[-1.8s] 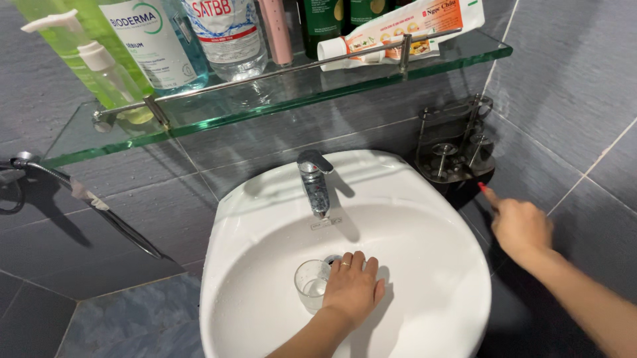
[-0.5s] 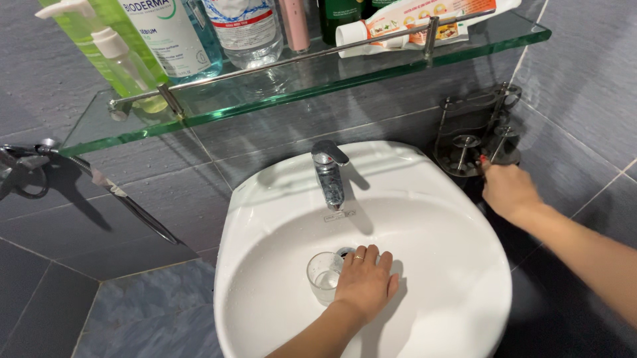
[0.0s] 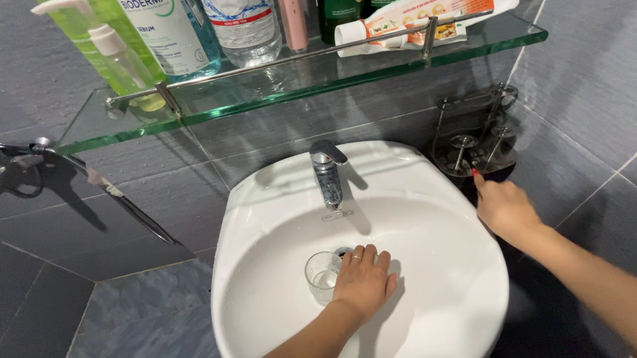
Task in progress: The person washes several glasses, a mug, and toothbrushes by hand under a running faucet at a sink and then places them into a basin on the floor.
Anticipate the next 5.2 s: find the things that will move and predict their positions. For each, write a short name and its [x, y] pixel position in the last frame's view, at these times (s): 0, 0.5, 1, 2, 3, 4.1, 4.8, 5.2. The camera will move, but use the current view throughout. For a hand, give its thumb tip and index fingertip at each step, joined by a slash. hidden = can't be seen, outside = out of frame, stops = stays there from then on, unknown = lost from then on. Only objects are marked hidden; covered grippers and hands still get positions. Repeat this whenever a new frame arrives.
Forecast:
red and black toothbrush: [475, 172] [486, 187] [505, 187] [511, 187] [483, 189] [495, 192] [501, 183] [504, 182]
right hand: [486, 198]/[481, 178] [500, 215]/[491, 190] [510, 210]/[515, 213] [523, 218]/[517, 193] [496, 219]/[488, 192] [509, 222]/[502, 196] [506, 212]/[503, 191] [510, 209]/[509, 190]

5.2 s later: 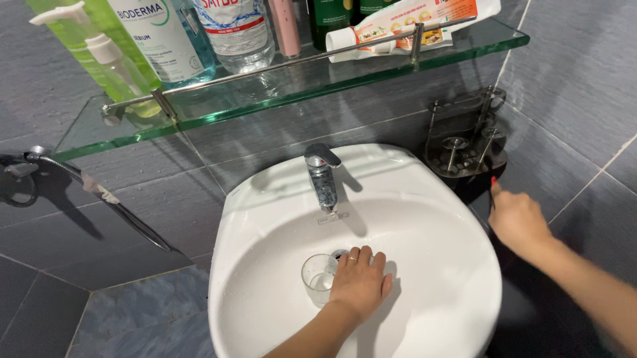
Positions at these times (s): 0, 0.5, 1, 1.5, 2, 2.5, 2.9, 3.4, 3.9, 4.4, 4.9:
red and black toothbrush: [494, 180] [507, 170] [504, 179] [500, 176] [501, 177] [501, 177] [500, 177] [492, 178] [482, 178] stops
clear drinking glass: [320, 278] [320, 278] [320, 278] [320, 278] [320, 278] [320, 278] [320, 278] [320, 278] [322, 272] [337, 236] [338, 236]
left hand: [388, 278]/[377, 267] [387, 277]/[378, 266] [396, 261]/[374, 233] [327, 147]/[340, 159] [324, 148]/[344, 157] [326, 148]/[337, 157] [322, 140]/[344, 154] [352, 305]/[313, 259] [335, 292]/[312, 248] [342, 262]/[325, 216] [345, 260]/[327, 218]
right hand: [500, 206]/[499, 187] [508, 196]/[508, 186] [508, 204]/[507, 187] [505, 199]/[505, 187] [505, 202]/[505, 188] [505, 200]/[507, 193] [506, 200]/[504, 187] [493, 197]/[491, 180] [482, 193]/[488, 182] stops

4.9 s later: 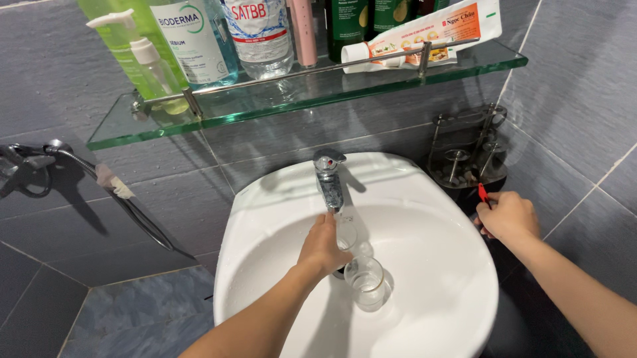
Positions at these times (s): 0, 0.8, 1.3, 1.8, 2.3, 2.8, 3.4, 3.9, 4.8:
red and black toothbrush: [482, 191] [450, 185] [329, 165] [474, 191] [519, 152] [520, 147] [525, 143] [509, 181] [527, 194]
clear drinking glass: [342, 236] [338, 238] [331, 242] [360, 237] [497, 145] [509, 108] [495, 111] [504, 105] [370, 236]
left hand: [348, 258]/[332, 218] [346, 263]/[329, 221] [341, 267]/[324, 225] [390, 258]/[348, 209] [529, 117]/[503, 126] [535, 58]/[522, 90] [495, 67]/[503, 93] [502, 81]/[515, 104] [380, 187]/[372, 209]
right hand: [483, 207]/[485, 197] [460, 209]/[463, 196] [350, 177]/[350, 168] [482, 207]/[474, 209] [520, 156]/[508, 160] [522, 155]/[515, 161] [528, 153]/[521, 156] [517, 193]/[518, 187] [541, 216]/[536, 204]

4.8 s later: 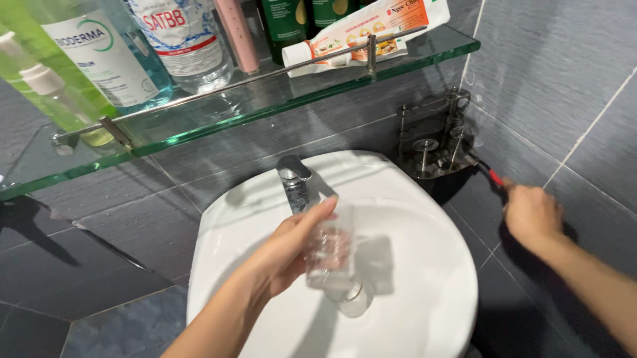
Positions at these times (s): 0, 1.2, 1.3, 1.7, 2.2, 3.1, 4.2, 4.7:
red and black toothbrush: [495, 177] [470, 189] [455, 188] [457, 156] [464, 199] [343, 269] [330, 285] [330, 285]
clear drinking glass: [330, 253] [292, 287] [292, 288] [295, 288] [296, 291] [296, 296] [305, 238] [303, 238]
chrome faucet lever: [293, 166] [293, 166] [293, 166] [293, 166] [293, 166] [293, 166] [277, 168] [271, 169]
left hand: [332, 201]/[333, 220] [314, 294]/[278, 270] [314, 294]/[279, 271] [315, 297]/[279, 273] [316, 300]/[280, 273] [313, 310]/[280, 278] [316, 260]/[296, 230] [314, 260]/[294, 224]
right hand: [510, 199]/[505, 186] [496, 221]/[483, 190] [484, 216]/[470, 188] [470, 166]/[468, 167] [480, 219]/[478, 202] [358, 258]/[357, 252] [289, 175]/[271, 165] [312, 204]/[309, 204]

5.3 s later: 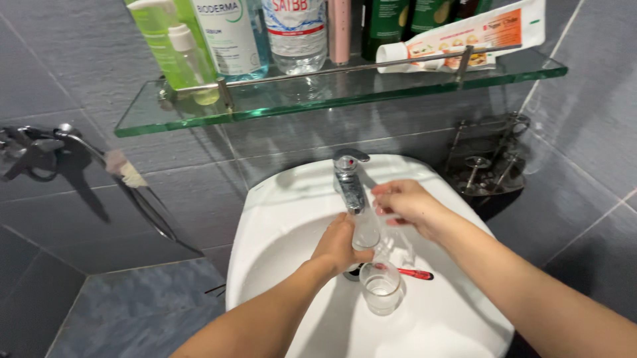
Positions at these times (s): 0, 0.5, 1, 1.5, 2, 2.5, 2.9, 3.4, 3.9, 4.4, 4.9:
clear drinking glass: [364, 231] [363, 236] [406, 242] [508, 183] [560, 130] [547, 93] [548, 128] [395, 258] [348, 274] stops
chrome faucet lever: [350, 158] [356, 160] [363, 160] stops
left hand: [370, 255]/[359, 226] [371, 256]/[357, 218] [423, 259]/[383, 211] [503, 220]/[450, 165] [379, 262]/[365, 247] [372, 267]/[361, 258] [364, 280]/[353, 272] [411, 296]/[367, 232] [364, 298]/[330, 253] [361, 299]/[332, 255] [363, 301]/[333, 261]
right hand: [378, 200]/[372, 194] [393, 184]/[365, 163] [403, 284]/[425, 202] [483, 187]/[518, 151] [550, 142]/[583, 116] [559, 94]/[543, 80] [535, 153]/[551, 100] [382, 262]/[388, 226] [478, 202]/[473, 186] [533, 220]/[520, 184] [509, 209]/[499, 173]

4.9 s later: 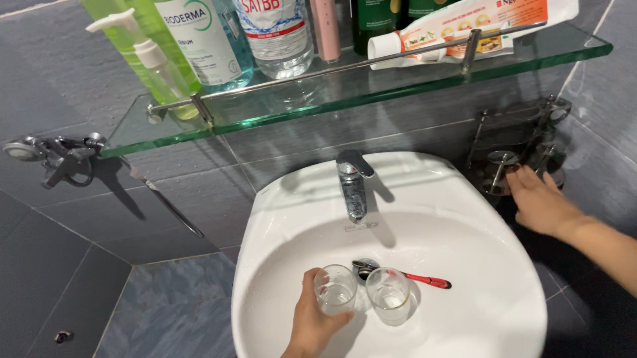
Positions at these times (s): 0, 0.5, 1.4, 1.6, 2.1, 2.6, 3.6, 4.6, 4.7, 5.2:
clear drinking glass: [334, 290] [336, 293] [337, 295] [333, 303] [333, 303] [333, 303] [333, 303] [298, 258] [283, 228] [300, 188]
clear drinking glass: [389, 295] [389, 295] [389, 295] [389, 295] [389, 295] [389, 295] [389, 295] [363, 262] [359, 261] [355, 257]
chrome faucet lever: [353, 163] [353, 163] [341, 167] [344, 164] [328, 167] [328, 172] stops
left hand: [353, 314]/[323, 272] [354, 318]/[325, 272] [353, 320]/[324, 274] [350, 313]/[311, 261] [364, 221]/[373, 224] [337, 222]/[346, 222] [357, 233]/[363, 230] [317, 279]/[289, 232] [302, 248]/[273, 206] [314, 194]/[284, 159]
right hand: [522, 210]/[510, 169] [485, 211]/[469, 178] [361, 195]/[342, 160] [356, 176]/[339, 159] [329, 199]/[313, 158] [359, 216]/[353, 218] [374, 290]/[390, 285] [368, 276]/[373, 277] [362, 273]/[369, 275] [355, 266]/[364, 268]

